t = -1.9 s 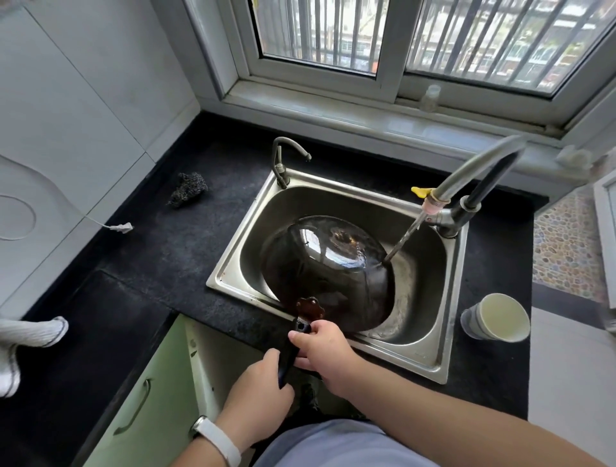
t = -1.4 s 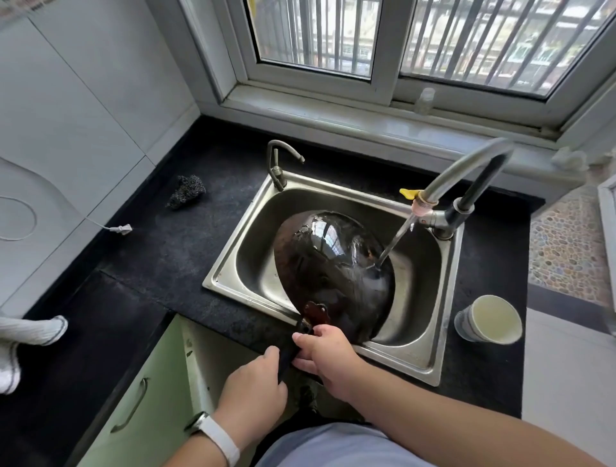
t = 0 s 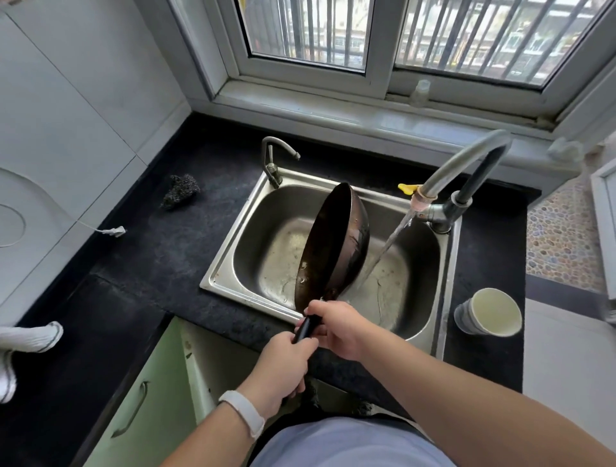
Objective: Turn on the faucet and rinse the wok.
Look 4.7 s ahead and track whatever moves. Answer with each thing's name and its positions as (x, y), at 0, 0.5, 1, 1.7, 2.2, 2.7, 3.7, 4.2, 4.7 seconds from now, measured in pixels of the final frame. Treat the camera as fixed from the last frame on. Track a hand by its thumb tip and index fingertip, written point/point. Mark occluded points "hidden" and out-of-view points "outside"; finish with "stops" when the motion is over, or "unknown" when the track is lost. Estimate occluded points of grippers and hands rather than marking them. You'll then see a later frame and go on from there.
dark wok with black handle: (332, 248) (353, 272) (347, 269) (344, 270) (340, 270) (343, 271) (346, 272) (344, 269) (342, 263)
left hand: (313, 339)/(309, 353) (309, 370)/(298, 374) (300, 366)/(290, 365) (295, 357)/(287, 358) (299, 349)/(292, 353) (303, 348)/(295, 351) (309, 350)/(302, 352) (316, 353)/(309, 356) (313, 362)/(310, 363)
right hand: (304, 313)/(304, 312) (306, 339)/(309, 339) (299, 337)/(302, 335) (327, 315)/(327, 322) (404, 228)/(403, 211) (424, 246)/(420, 233) (405, 277)/(401, 259) (314, 334)/(310, 342) (309, 328)/(309, 334)

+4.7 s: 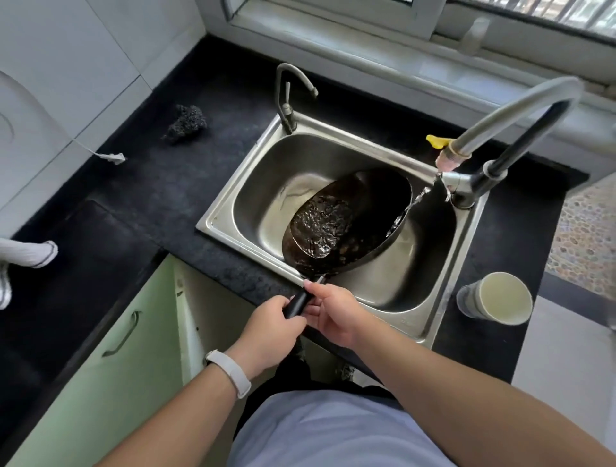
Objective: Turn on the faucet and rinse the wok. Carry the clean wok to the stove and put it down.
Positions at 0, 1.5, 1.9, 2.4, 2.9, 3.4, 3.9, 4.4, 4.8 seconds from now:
dark wok with black handle: (346, 221) (303, 188) (309, 209) (294, 246) (87, 349) outside hidden hidden hidden
left hand: (300, 317)/(296, 318) (252, 320)/(242, 322) (248, 343)/(244, 342) (241, 426)/(230, 429) outside outside outside unknown
right hand: (301, 283)/(300, 290) (249, 271)/(264, 269) (252, 296)/(257, 288) (236, 360)/(233, 359) outside outside outside unknown

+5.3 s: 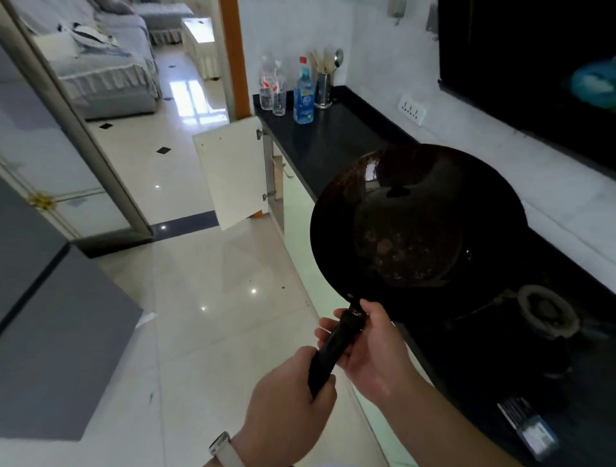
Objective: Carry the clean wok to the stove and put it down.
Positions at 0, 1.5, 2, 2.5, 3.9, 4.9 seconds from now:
dark wok with black handle: (419, 232) (313, 84) (302, 71) (312, 65) (352, 106) (355, 116)
left hand: (333, 376)/(323, 368) (254, 141)/(251, 141) (246, 105)/(246, 107) (258, 93)/(257, 94) (301, 110)/(300, 110) (305, 110)/(306, 111)
right hand: (358, 300)/(335, 317) (278, 122)/(265, 127) (275, 101)/(265, 104) (288, 94)/(278, 96) (324, 118)/(315, 116) (328, 119)/(319, 120)

